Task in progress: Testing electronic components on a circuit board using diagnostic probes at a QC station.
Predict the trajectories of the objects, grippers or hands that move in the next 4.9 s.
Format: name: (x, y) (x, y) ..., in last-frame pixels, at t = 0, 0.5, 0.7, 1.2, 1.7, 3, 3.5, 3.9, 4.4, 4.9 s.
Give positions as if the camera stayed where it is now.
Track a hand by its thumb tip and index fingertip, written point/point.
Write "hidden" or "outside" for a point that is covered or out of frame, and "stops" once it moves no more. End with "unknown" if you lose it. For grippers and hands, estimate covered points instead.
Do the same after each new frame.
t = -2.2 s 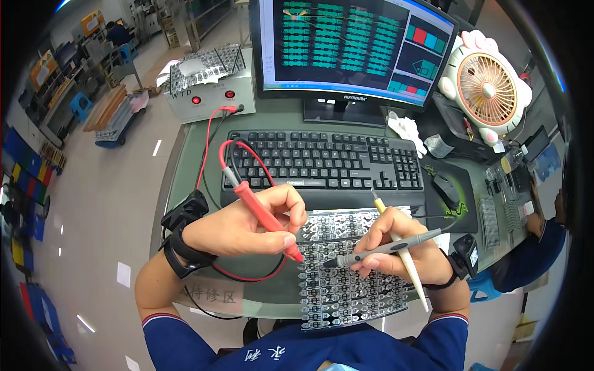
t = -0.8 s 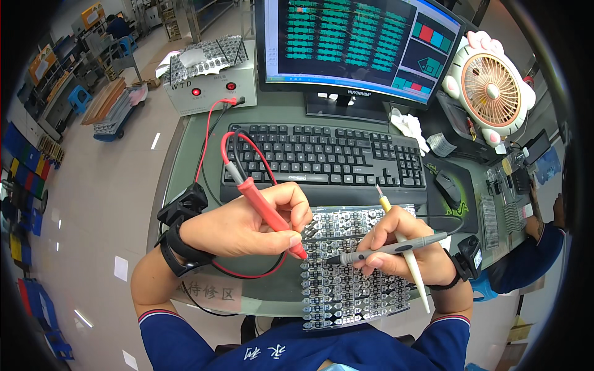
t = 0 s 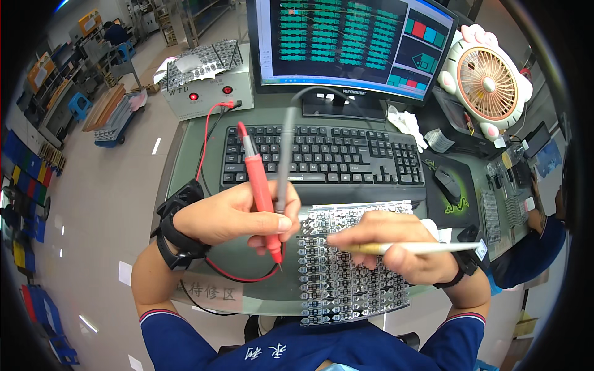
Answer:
red test probe: (262, 197) (282, 221) (282, 222) (282, 221) (282, 221) (239, 185) (227, 165) (200, 178) (262, 193) (332, 206)
grey test probe: (284, 172) (302, 193) (302, 192) (302, 192) (302, 192) (236, 161) (222, 141) (186, 150) (242, 162) (331, 187)
white and yellow pen knife: (408, 248) (386, 263) (386, 267) (387, 265) (386, 265) (419, 191) (403, 287) (494, 238) (491, 221) (463, 202)
circuit board panel: (353, 278) (353, 278) (353, 278) (353, 278) (353, 278) (353, 278) (357, 276) (501, 190) (501, 235) (495, 217)
left hand: (291, 228)/(296, 226) (305, 248)/(286, 245) (305, 248)/(286, 244) (306, 246)/(288, 246) (304, 248)/(287, 246) (259, 192)/(269, 192) (236, 155)/(243, 165) (205, 160)/(210, 171) (269, 160)/(287, 175) (368, 220)/(370, 212)
right hand: (372, 250)/(340, 224) (347, 278)/(343, 265) (346, 278)/(350, 262) (346, 277)/(351, 261) (345, 277)/(349, 261) (408, 185)/(410, 184) (389, 302)/(384, 280) (496, 226)/(501, 213) (490, 206)/(495, 200) (455, 180)/(453, 168)

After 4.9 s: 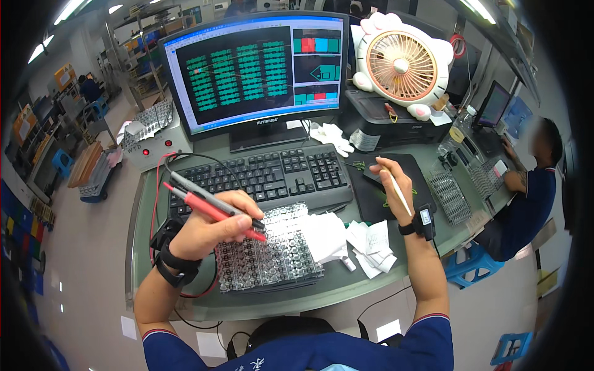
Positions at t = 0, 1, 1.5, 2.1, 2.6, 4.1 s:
red test probe: (215, 213) (231, 229) (232, 230) (234, 226) (225, 224) (227, 227)
grey test probe: (212, 199) (228, 216) (229, 216) (231, 212) (222, 210) (224, 213)
white and yellow pen knife: (398, 190) (386, 152) (349, 175) (353, 190) (353, 180) (356, 180)
left hand: (247, 220)/(256, 216) (266, 240)/(273, 234) (265, 239)/(272, 235) (267, 237)/(275, 233) (255, 232)/(268, 225) (255, 230)/(267, 229)
right hand: (379, 171)/(378, 160) (361, 138)/(358, 137) (330, 163)/(330, 161) (336, 171)/(333, 167) (347, 163)/(343, 149) (339, 165)/(339, 164)

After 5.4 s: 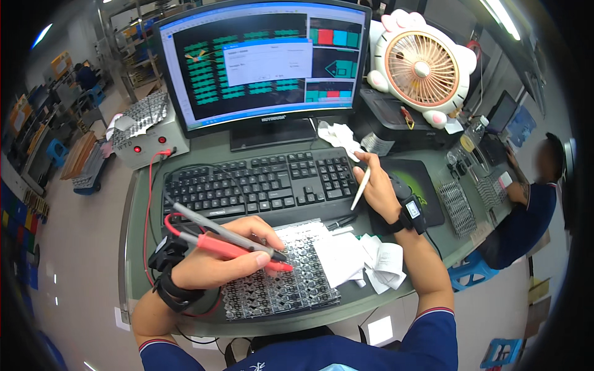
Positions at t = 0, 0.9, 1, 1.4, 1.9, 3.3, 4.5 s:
grey test probe: (227, 234) (217, 230) stops
white and yellow pen knife: (362, 185) (375, 198) (371, 201) (355, 200) (362, 193) (358, 189) (364, 195)
left hand: (267, 257)/(279, 249) (264, 258)/(261, 242) (266, 257)/(261, 242) (264, 258)/(262, 244) (264, 256)/(261, 242) (266, 255)/(265, 243) (261, 255)/(257, 241)
right hand: (355, 171)/(360, 156) (361, 169)/(358, 169) (357, 172)/(353, 171) (340, 176)/(339, 173) (355, 173)/(353, 162) (351, 172)/(350, 159) (360, 176)/(361, 157)

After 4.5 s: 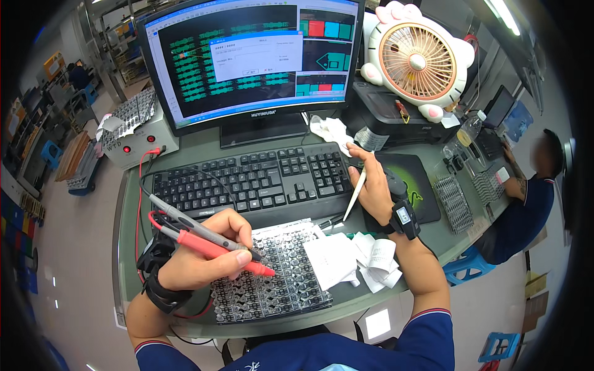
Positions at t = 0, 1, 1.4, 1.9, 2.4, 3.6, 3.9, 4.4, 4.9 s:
white and yellow pen knife: (356, 190) (344, 194) (349, 190) (343, 190) (349, 189) (352, 192) (367, 192) (357, 196) (354, 180)
right hand: (351, 170)/(353, 152) (328, 173)/(329, 170) (336, 169)/(336, 162) (330, 172)/(327, 164) (343, 171)/(346, 152) (345, 172)/(346, 157) (355, 163)/(352, 158) (342, 172)/(341, 171) (348, 156)/(347, 154)

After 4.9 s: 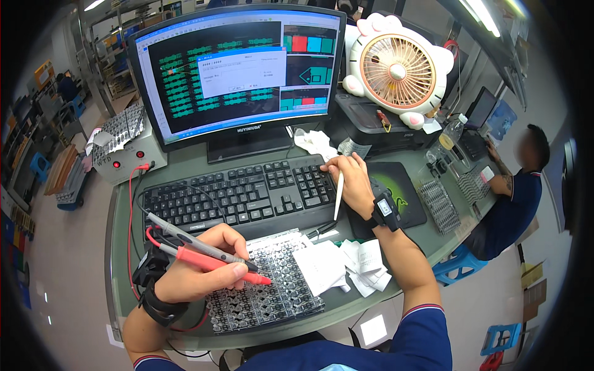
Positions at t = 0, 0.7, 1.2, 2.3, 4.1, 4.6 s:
red test probe: (213, 264) (217, 264) (211, 265) (210, 266) (207, 262) (196, 256)
grey test probe: (199, 244) (200, 242) (198, 245) (193, 243) (194, 242) (182, 232)
white and yellow pen knife: (339, 190) (336, 197) (342, 199) (354, 204) (341, 205) (343, 200)
right hand: (332, 167)/(330, 165) (326, 181)/(323, 165) (338, 177)/(338, 158) (339, 174)/(335, 173) (332, 181)/(332, 178) (338, 178)/(339, 178)

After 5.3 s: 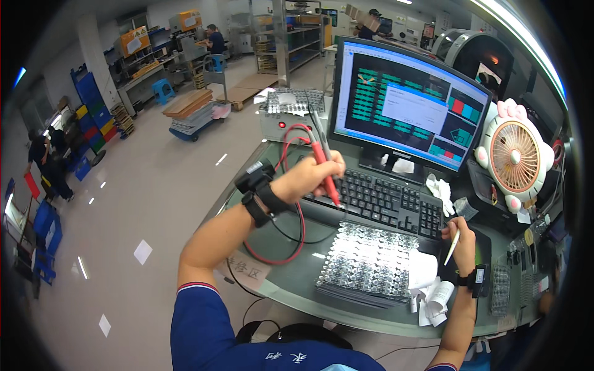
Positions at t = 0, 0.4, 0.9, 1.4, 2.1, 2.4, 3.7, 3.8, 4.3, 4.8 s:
red test probe: (324, 170) (305, 184) (317, 189) (296, 173) (306, 191) (311, 205) (313, 209) (312, 209) (310, 193) (348, 271)
grey test probe: (322, 144) (320, 179) (332, 185) (289, 153) (303, 178) (311, 193) (312, 195) (311, 196) (316, 181) (355, 252)
white and yellow pen knife: (453, 246) (456, 245) (455, 245) (450, 246) (448, 250) (449, 250) (448, 251) (448, 251) (480, 264) (439, 294)
left hand: (343, 169)/(339, 174) (304, 182)/(296, 170) (311, 193)/(303, 178) (312, 164)/(313, 173) (329, 188)/(330, 192) (329, 199)/(333, 207) (328, 203)/(333, 215) (328, 203)/(333, 215) (314, 169)/(334, 194) (371, 275)/(373, 289)
right hand: (452, 224)/(451, 226) (454, 224)/(452, 227) (454, 224)/(452, 226) (450, 225)/(449, 226) (448, 227)/(449, 228) (451, 225)/(451, 228) (450, 227)/(450, 227) (450, 226)/(450, 226) (469, 228)/(460, 229) (422, 293)/(423, 261)

